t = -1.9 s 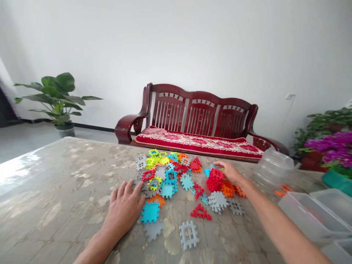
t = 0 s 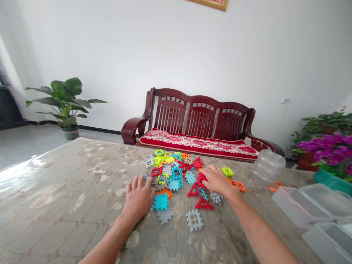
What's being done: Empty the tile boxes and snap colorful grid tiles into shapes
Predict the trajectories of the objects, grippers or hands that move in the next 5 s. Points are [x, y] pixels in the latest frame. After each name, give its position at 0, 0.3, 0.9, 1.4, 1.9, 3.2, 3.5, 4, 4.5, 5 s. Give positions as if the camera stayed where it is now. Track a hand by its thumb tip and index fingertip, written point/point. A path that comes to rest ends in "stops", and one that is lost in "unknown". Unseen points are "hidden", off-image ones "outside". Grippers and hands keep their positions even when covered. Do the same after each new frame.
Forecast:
red grid tile: [194, 191] [194, 191] [189, 194] [184, 196] [186, 193] [194, 195] [190, 197] [187, 191] stops
right hand: [205, 181]/[198, 174] [208, 183]/[200, 179] [189, 191]/[186, 181] [183, 206]/[181, 185] [187, 196]/[184, 186] [197, 197]/[193, 184] [190, 204]/[186, 193] [188, 192]/[186, 192] [186, 197]/[183, 193] [186, 198]/[185, 193]

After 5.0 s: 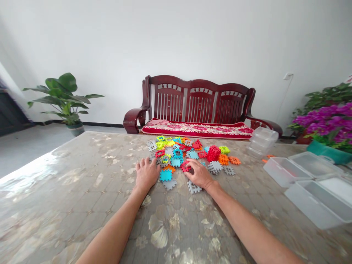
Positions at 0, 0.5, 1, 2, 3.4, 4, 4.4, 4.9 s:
red grid tile: [186, 166] [186, 166] [212, 149] stops
blue open-frame tile: [178, 154] [178, 154] [178, 154] [178, 154] [185, 171] stops
right hand: [187, 172]/[185, 168] [187, 170]/[185, 168] [212, 151]/[214, 146] [202, 158]/[200, 156] [187, 171]/[186, 161] [192, 175]/[186, 165] [190, 167]/[188, 161] [186, 175]/[185, 166]

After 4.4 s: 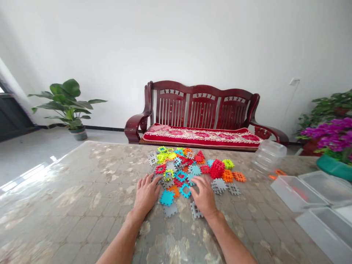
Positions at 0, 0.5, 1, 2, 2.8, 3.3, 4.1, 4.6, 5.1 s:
gray four-hole window tile: [196, 210] [196, 210] [196, 210] [196, 210] [192, 198] [202, 184] [218, 183] [214, 182] [218, 185]
right hand: [192, 186]/[190, 179] [188, 194]/[187, 184] [189, 194]/[189, 186] [195, 198]/[192, 193] [192, 203]/[192, 194] [204, 190]/[204, 174] [216, 186]/[222, 173] [209, 185]/[211, 177] [166, 215]/[169, 195]

